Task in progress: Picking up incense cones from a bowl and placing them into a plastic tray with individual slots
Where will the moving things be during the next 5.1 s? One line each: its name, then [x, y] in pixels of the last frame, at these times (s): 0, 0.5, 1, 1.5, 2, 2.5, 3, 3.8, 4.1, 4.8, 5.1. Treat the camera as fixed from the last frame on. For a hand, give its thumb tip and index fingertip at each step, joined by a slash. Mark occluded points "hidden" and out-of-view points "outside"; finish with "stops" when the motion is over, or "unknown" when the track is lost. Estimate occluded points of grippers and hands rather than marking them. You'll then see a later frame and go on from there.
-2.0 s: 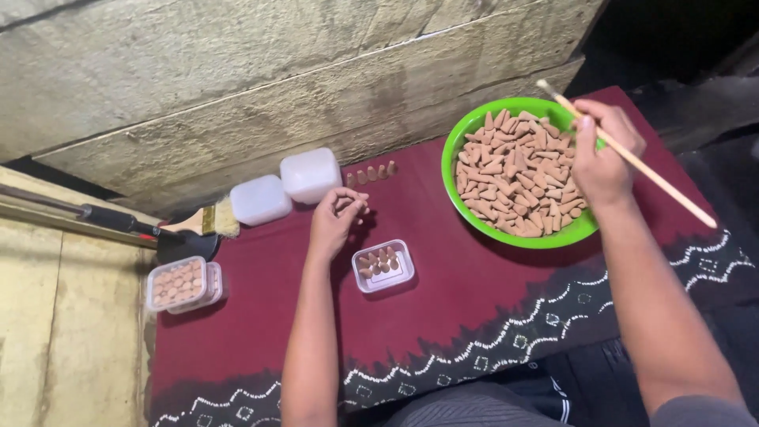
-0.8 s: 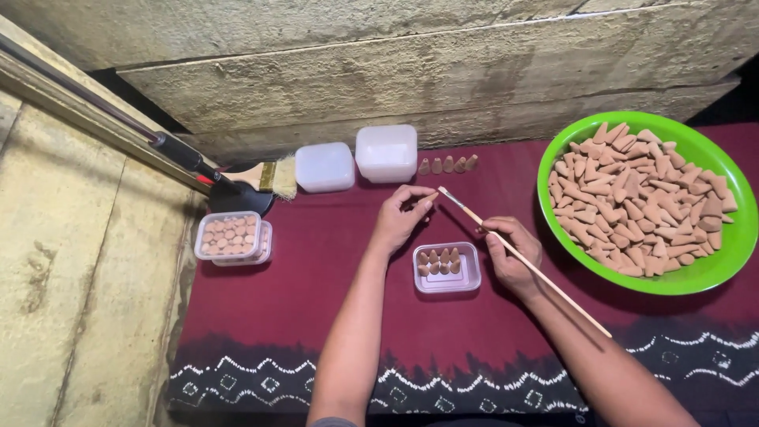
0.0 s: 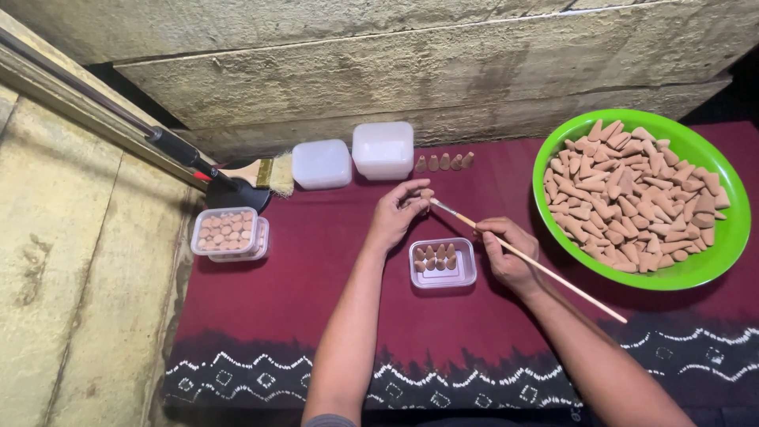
thin wooden paintbrush: [528, 260] [524, 264] [524, 261] [521, 263] [522, 265] [518, 261] [524, 261] [535, 265] [529, 272] [522, 281] [523, 281]
right hand: [486, 229]/[477, 226] [482, 232]/[473, 231] [484, 231]/[474, 230] [487, 235]/[476, 232] [489, 234]/[479, 231] [485, 233]/[475, 230] [489, 234]/[479, 231] [493, 236]/[482, 238] [483, 241]/[474, 241] [479, 247]/[472, 241] [476, 247]/[468, 243]

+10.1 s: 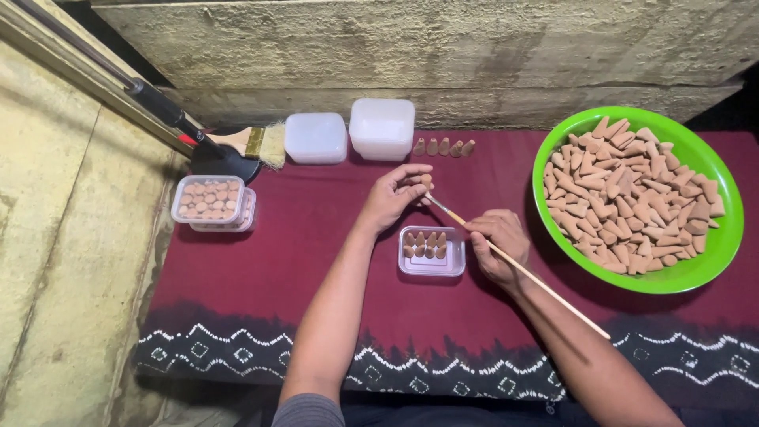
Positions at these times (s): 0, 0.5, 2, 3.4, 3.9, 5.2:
thin wooden paintbrush: [517, 266] [512, 262] [511, 261] [517, 263] [518, 258] [534, 247]
right hand: [474, 232]/[466, 227] [477, 232]/[469, 222] [473, 232]/[466, 226] [480, 233]/[468, 226] [485, 229]/[473, 220] [500, 221]/[486, 218]

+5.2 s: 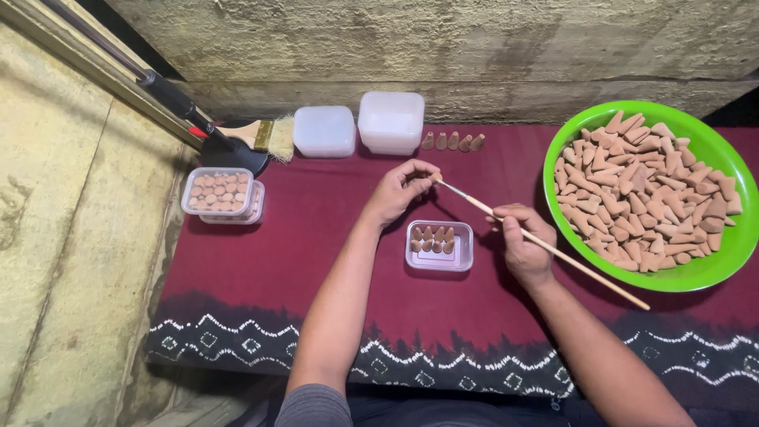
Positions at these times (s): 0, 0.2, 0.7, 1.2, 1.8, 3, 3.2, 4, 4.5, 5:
thin wooden paintbrush: [542, 243] [544, 237] [538, 249] [531, 253] [525, 260] [530, 253] [533, 247] stops
brown incense cone: [435, 177] [436, 182] [432, 183] [432, 181] [430, 180] [428, 176] [421, 169] [437, 245] [430, 251] [424, 256]
left hand: [431, 181]/[438, 167] [431, 182]/[438, 172] [428, 178]/[438, 173] [427, 174]/[437, 173] [427, 174]/[436, 175] [427, 176]/[431, 168] [421, 168]/[429, 155] [428, 241]/[431, 235] [422, 258]/[417, 254] [425, 260]/[417, 249]
right hand: [508, 216]/[494, 213] [507, 209]/[496, 210] [503, 213]/[495, 213] [493, 219]/[487, 219] [488, 229]/[482, 225] [495, 221]/[488, 221] [498, 213]/[491, 214] stops

